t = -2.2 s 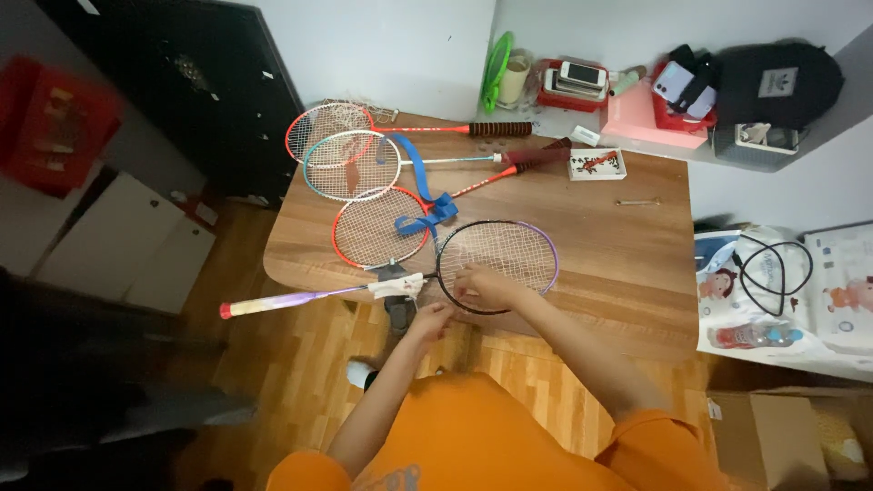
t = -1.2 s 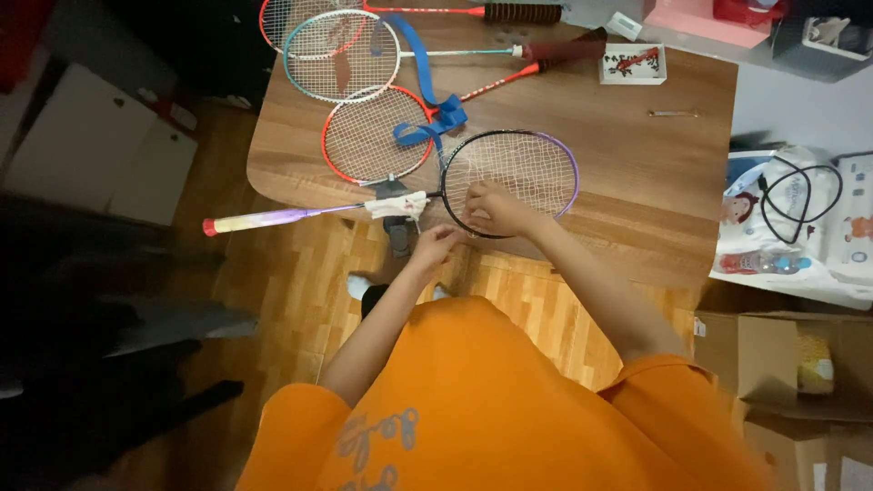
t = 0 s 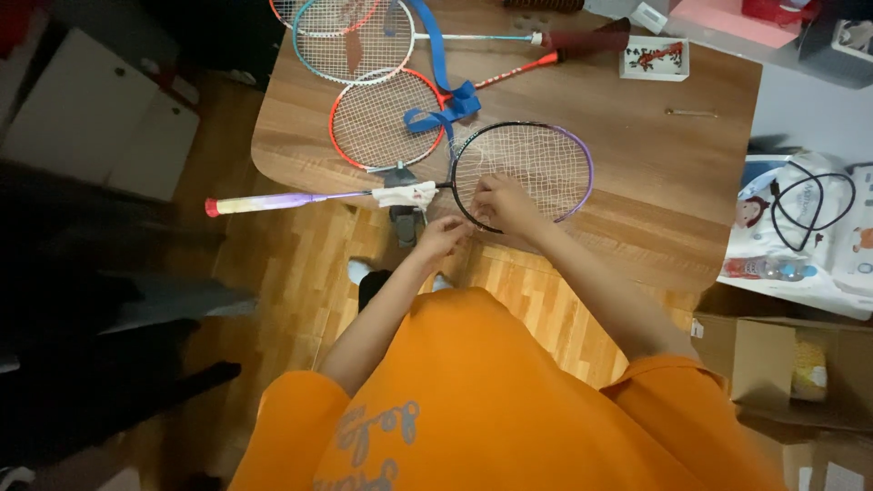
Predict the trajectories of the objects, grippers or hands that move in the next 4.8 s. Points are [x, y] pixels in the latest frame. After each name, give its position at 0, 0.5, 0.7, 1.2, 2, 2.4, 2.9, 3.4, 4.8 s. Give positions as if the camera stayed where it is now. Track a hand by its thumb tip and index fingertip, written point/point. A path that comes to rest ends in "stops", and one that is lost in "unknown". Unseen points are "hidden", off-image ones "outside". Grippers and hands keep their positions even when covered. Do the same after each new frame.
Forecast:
thin white racket string: [472, 218] [468, 219] [468, 223] [453, 255] [437, 293] [449, 306] [458, 272] [441, 249] [457, 231]
left hand: [469, 226]/[468, 225] [466, 227]/[463, 222] [463, 230]/[463, 225] [433, 243]/[436, 252] [412, 324]/[413, 332] [463, 261]/[465, 255] [460, 253]/[465, 257] [449, 165]/[442, 144] [389, 72]/[391, 78]
right hand: [473, 215]/[479, 211] [471, 223]/[482, 217] [467, 226]/[479, 224] [439, 292]/[441, 295] [449, 288]/[439, 288] [436, 349]/[433, 351] [461, 299]/[459, 293] [461, 244]/[459, 244] [454, 266]/[455, 264]

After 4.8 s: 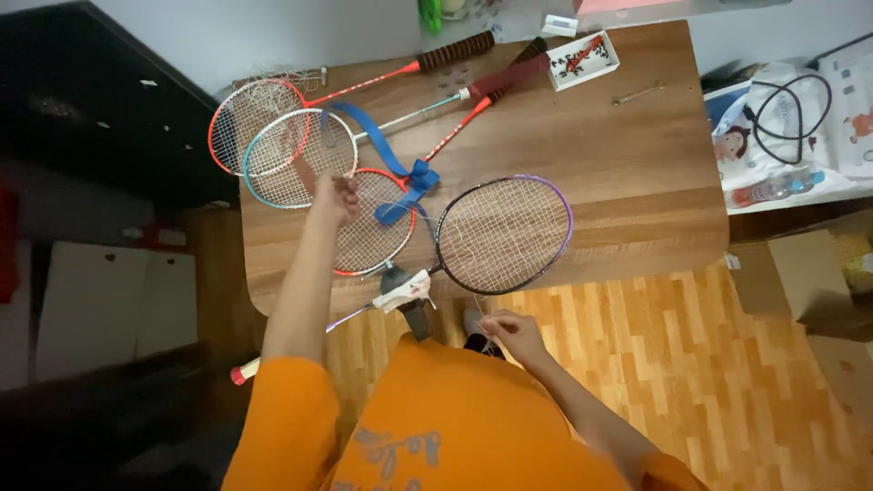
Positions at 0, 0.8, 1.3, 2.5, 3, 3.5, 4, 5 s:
thin white racket string: [471, 291] [480, 348] [478, 322] [475, 324] [476, 314] stops
left hand: [345, 176]/[349, 180] [467, 278]/[473, 284] [453, 382]/[466, 371] [469, 315]/[477, 323] [468, 333]/[469, 329] [479, 325]/[482, 328] [481, 336]/[480, 333] [457, 293]/[462, 295]
right hand: [483, 326]/[483, 324] [503, 388]/[505, 394] [489, 316]/[479, 322] [500, 368]/[502, 360] [482, 316]/[472, 308] [476, 311]/[471, 310] [481, 301]/[475, 307] [483, 314]/[481, 309]

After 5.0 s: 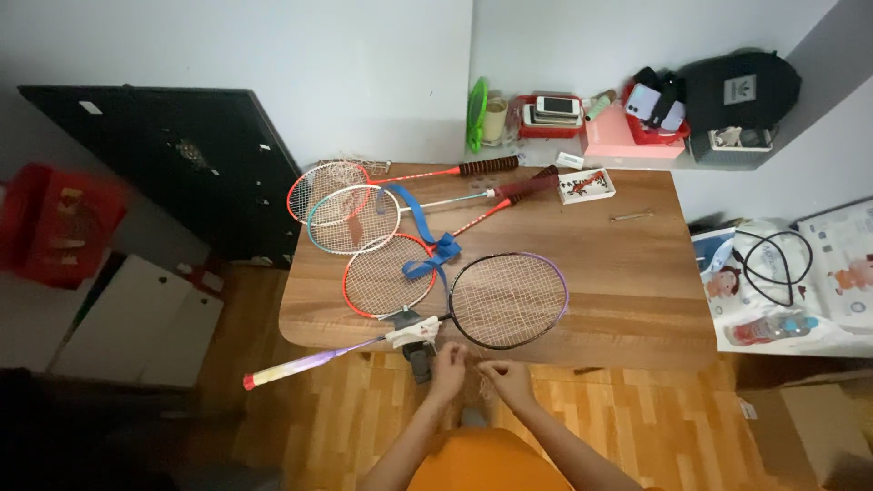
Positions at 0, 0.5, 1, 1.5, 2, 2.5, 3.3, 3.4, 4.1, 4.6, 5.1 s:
right hand: [483, 370]/[482, 367] [497, 365]/[495, 369] [496, 375]/[484, 371] stops

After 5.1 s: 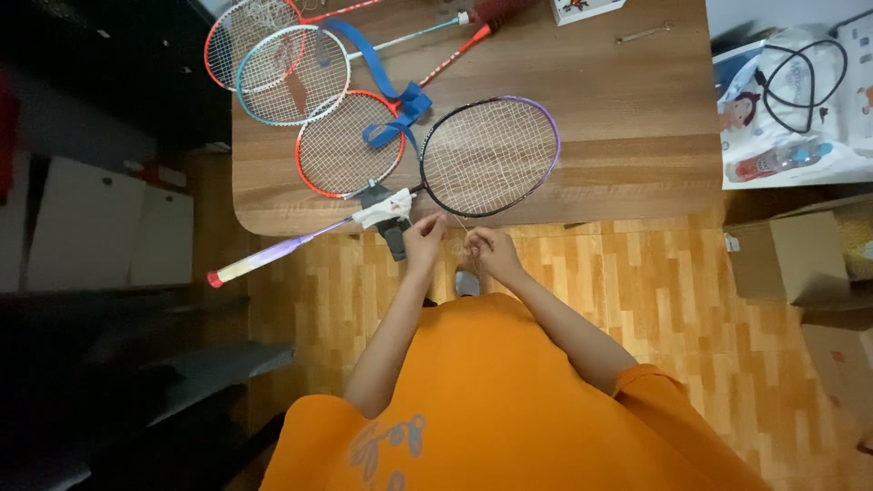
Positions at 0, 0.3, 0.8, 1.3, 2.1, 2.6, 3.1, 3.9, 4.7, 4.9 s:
thin white racket string: [464, 243] [464, 243] [464, 242] [464, 243] [463, 235] [462, 240] [459, 237] [461, 230] [453, 230] [446, 230]
left hand: [445, 218]/[442, 213] [443, 216]/[441, 214] [443, 219]/[444, 218] [446, 219]/[444, 217] [454, 214]/[452, 209] [445, 210]/[440, 210] [449, 210]/[437, 200] [446, 203]/[440, 209] [416, 162]/[414, 161] [400, 146]/[400, 150]
right hand: [476, 244]/[462, 243] [478, 243]/[464, 243] [480, 246]/[463, 242] [478, 245]/[462, 245] [479, 247]/[463, 244] [477, 247]/[465, 247] [476, 243]/[466, 248] [473, 233]/[468, 241] [475, 237]/[477, 239] [478, 250]/[480, 253]

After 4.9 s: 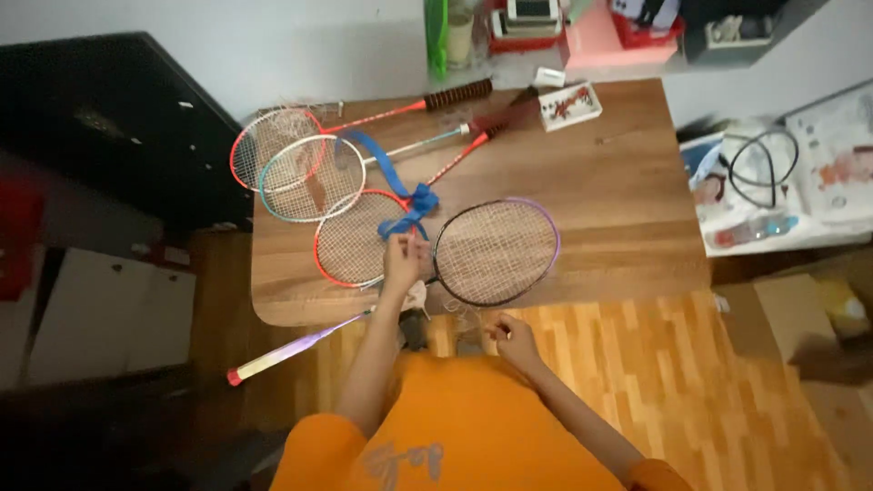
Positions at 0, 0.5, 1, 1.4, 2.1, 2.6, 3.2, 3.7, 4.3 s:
thin white racket string: [461, 311] [440, 299] [418, 248] stops
left hand: [416, 236]/[416, 239] [429, 253]/[428, 251] [420, 247]/[421, 246] [415, 246]/[418, 235] stops
right hand: [493, 329]/[494, 332] [458, 291]/[462, 288] [419, 246]/[423, 246] [424, 240]/[425, 238] stops

